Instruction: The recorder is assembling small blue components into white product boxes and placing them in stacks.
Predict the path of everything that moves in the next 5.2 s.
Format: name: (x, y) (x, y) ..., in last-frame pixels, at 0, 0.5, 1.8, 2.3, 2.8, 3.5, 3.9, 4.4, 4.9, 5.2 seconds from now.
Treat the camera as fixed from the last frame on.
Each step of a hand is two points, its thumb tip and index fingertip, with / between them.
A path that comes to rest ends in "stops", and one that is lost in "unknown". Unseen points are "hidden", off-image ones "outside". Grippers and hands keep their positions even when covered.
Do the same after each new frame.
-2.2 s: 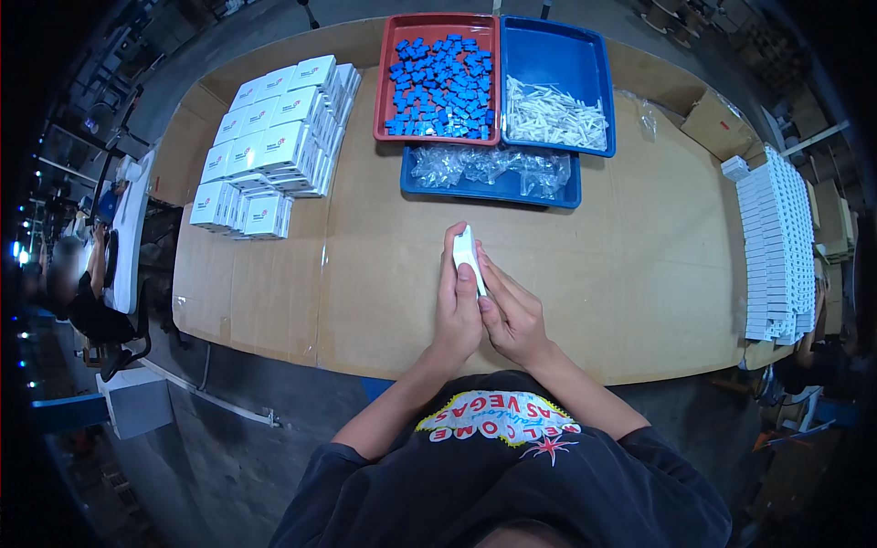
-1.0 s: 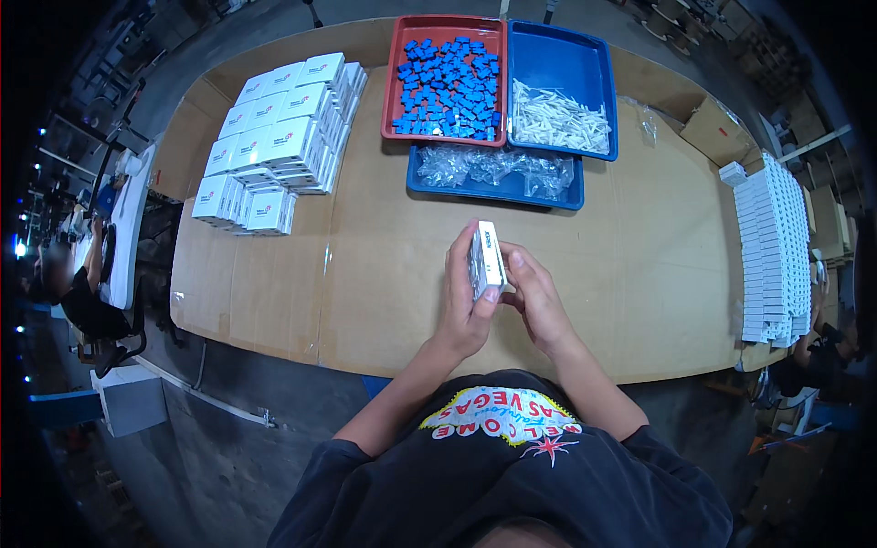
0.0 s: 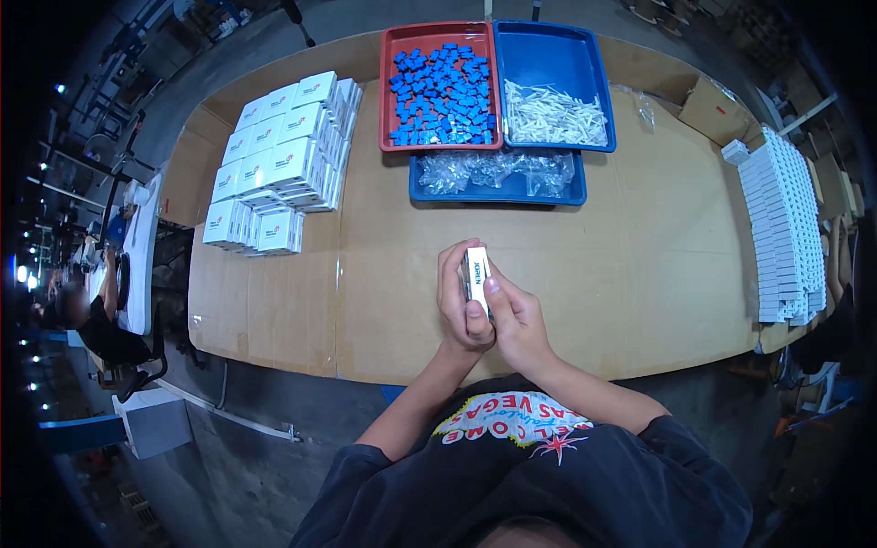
white plastic box base: (474, 278) (469, 289) (490, 291) (455, 300) (461, 303) (464, 312) (481, 320) (481, 328) (503, 325) (500, 332)
white plastic box cover: (486, 267) (483, 278) (502, 290) (475, 307) (477, 311) (481, 316) (493, 323) (493, 336) (512, 331) (511, 333)
left hand: (474, 303)/(469, 242) (462, 314)/(461, 247) (498, 312)/(489, 276) (458, 300)/(473, 283) (464, 303)/(483, 300) (462, 310)/(483, 303) (494, 330)/(476, 286) (468, 333)/(470, 294) (504, 339)/(498, 296) (503, 333)/(490, 287)
right hand: (486, 285)/(477, 256) (486, 289)/(471, 264) (518, 320)/(491, 270) (490, 335)/(484, 301) (489, 335)/(487, 304) (496, 342)/(492, 313) (503, 348)/(495, 314) (498, 369)/(496, 322) (513, 338)/(509, 302) (499, 354)/(506, 303)

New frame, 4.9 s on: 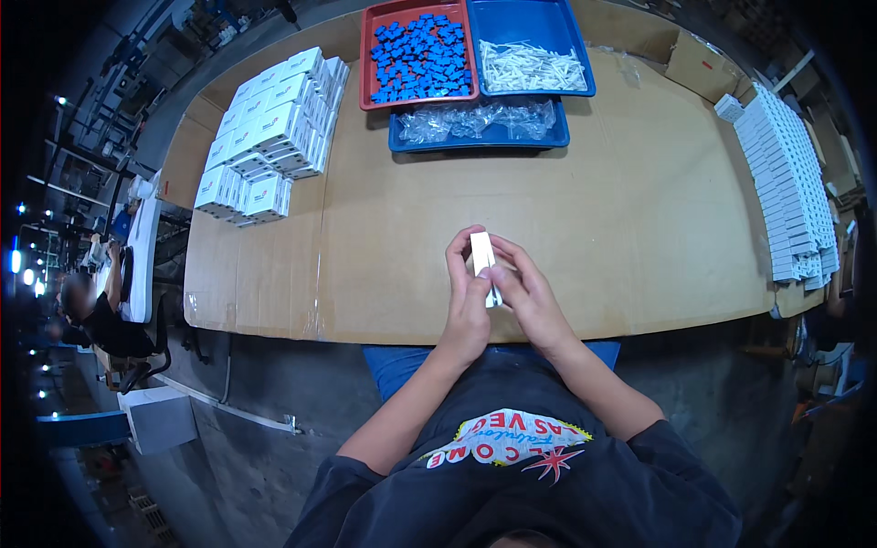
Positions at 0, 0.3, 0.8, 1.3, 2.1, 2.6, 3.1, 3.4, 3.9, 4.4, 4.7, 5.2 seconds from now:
white plastic box base: (482, 260) (478, 265) (460, 241) (446, 245) (457, 264) (463, 261) (456, 267) (461, 244) (464, 269) (468, 274) (459, 269) (473, 259)
white plastic box cover: (493, 266) (490, 265) (473, 251) (460, 251) (469, 263) (475, 246) (473, 252) (477, 241) (482, 276) (485, 279) (478, 266) (485, 250)
left hand: (482, 271)/(474, 228) (479, 260)/(465, 218) (444, 265)/(454, 212) (431, 259)/(444, 216) (454, 288)/(449, 221) (485, 278)/(451, 218) (461, 287)/(447, 231) (475, 275)/(442, 207) (443, 237)/(493, 237) (452, 242)/(493, 245) (442, 241)/(479, 240) (501, 274)/(469, 220)
right hand: (493, 272)/(490, 241) (477, 288)/(485, 237) (466, 288)/(475, 234) (470, 278)/(469, 233) (490, 244)/(473, 243) (472, 259)/(463, 234) (473, 266)/(457, 245) (489, 252)/(472, 235) (465, 309)/(467, 235) (469, 317)/(474, 241) (471, 289)/(474, 233) (493, 250)/(476, 244)

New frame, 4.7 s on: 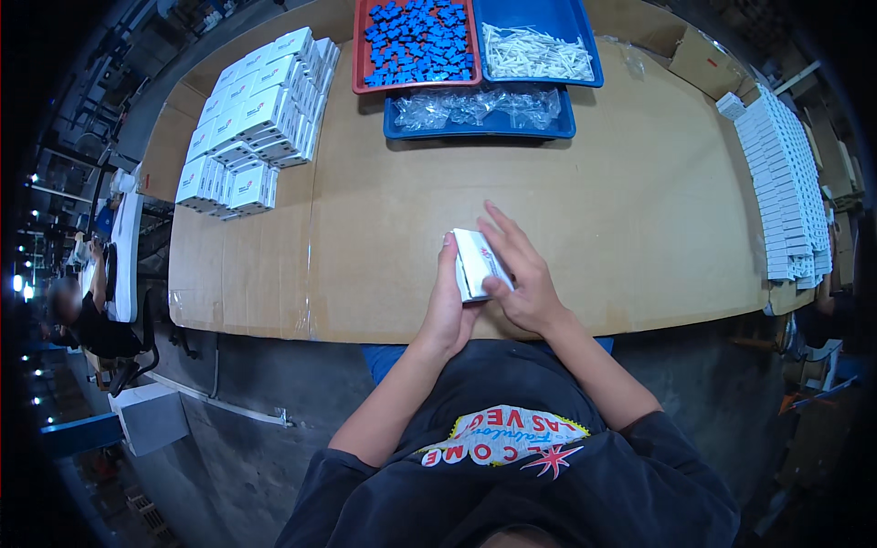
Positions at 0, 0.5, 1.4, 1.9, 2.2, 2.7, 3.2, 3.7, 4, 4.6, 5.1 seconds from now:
white plastic box base: (463, 267) (479, 258) (499, 254) (480, 263) (475, 259) (459, 238) (458, 241) (462, 241) (457, 241) (460, 243) (447, 246)
white plastic box cover: (484, 264) (491, 248) (520, 246) (499, 270) (494, 262) (478, 246) (477, 250) (476, 246) (473, 246) (477, 249) (463, 245)
left hand: (446, 237)/(482, 235) (511, 275)/(475, 216) (516, 286)/(471, 210) (468, 240)/(501, 240) (466, 248)/(491, 240) (463, 240)/(470, 223) (464, 242)/(475, 232) (471, 244)/(474, 230) (466, 243)/(466, 226) (469, 245)/(461, 226) (453, 245)/(446, 219)
right hand: (478, 290)/(480, 229) (500, 248)/(480, 240) (519, 244)/(489, 240) (482, 308)/(493, 234) (501, 292)/(491, 225) (491, 285)/(484, 244) (487, 282)/(484, 245) (488, 278)/(484, 240) stops

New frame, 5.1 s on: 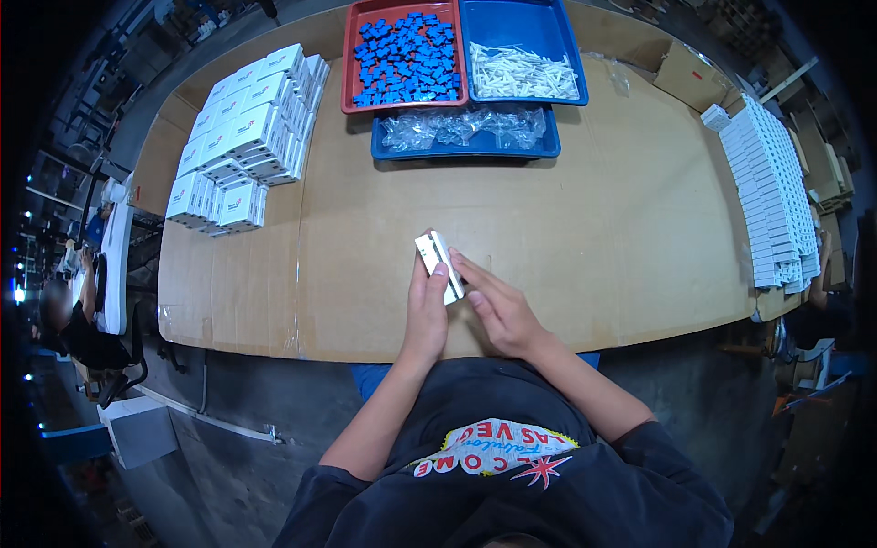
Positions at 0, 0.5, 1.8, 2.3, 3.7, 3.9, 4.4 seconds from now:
white plastic box base: (434, 266) (462, 270) (439, 268) (466, 282) (463, 300) (462, 307) (471, 296)
white plastic box cover: (449, 264) (470, 264) (469, 270) (493, 285) (478, 312) (476, 322) (525, 297)
left hand: (440, 265)/(433, 239) (456, 270)/(451, 232) (408, 288)/(435, 220) (470, 309)/(455, 237) (444, 263)/(485, 268) (445, 270)/(484, 274) (433, 263)/(484, 264)
right hand: (475, 293)/(460, 260) (477, 277)/(474, 249) (496, 269)/(480, 248) (491, 261)/(471, 259) (458, 338)/(457, 266) (459, 345)/(461, 273) (538, 296)/(520, 232)

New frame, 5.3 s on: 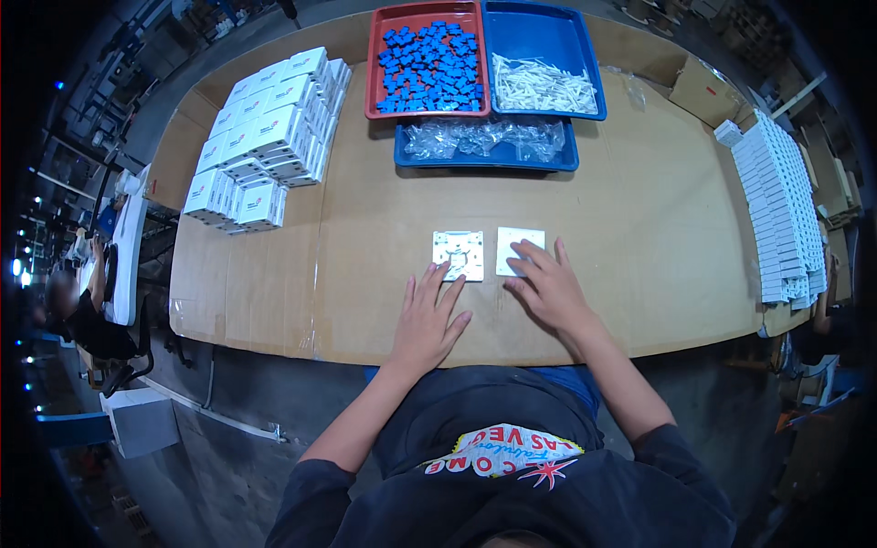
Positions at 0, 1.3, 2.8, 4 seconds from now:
small clear plastic bag: hidden (490, 210) (486, 251) (489, 257)
left hand: (466, 316)/(460, 278) (480, 230)/(475, 213) (484, 250)/(484, 248) (487, 258)/(487, 256)
right hand: (513, 285)/(514, 266) (515, 203)/(511, 204) (499, 256)/(494, 244) (498, 265)/(491, 249)

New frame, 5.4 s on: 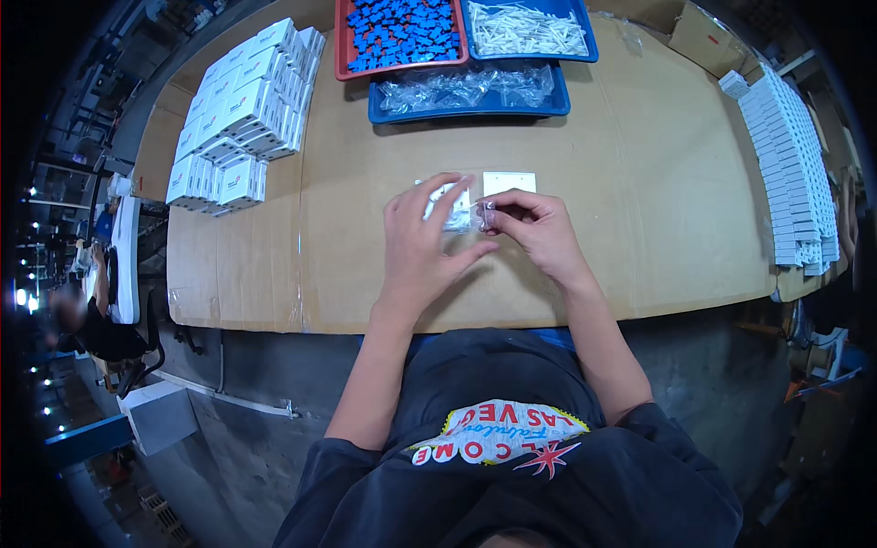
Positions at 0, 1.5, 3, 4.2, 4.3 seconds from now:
small clear plastic bag: (482, 215) (482, 262) (480, 268) (467, 228) (468, 227)
left hand: (480, 225)/(459, 180) (484, 242)/(501, 248) (474, 248)/(506, 257) (447, 213)/(483, 214) (448, 213)/(484, 215)
right hand: (490, 212)/(483, 203) (498, 215)/(459, 228) (542, 27)/(539, 24) (494, 203)/(491, 197) (491, 205)/(489, 199)

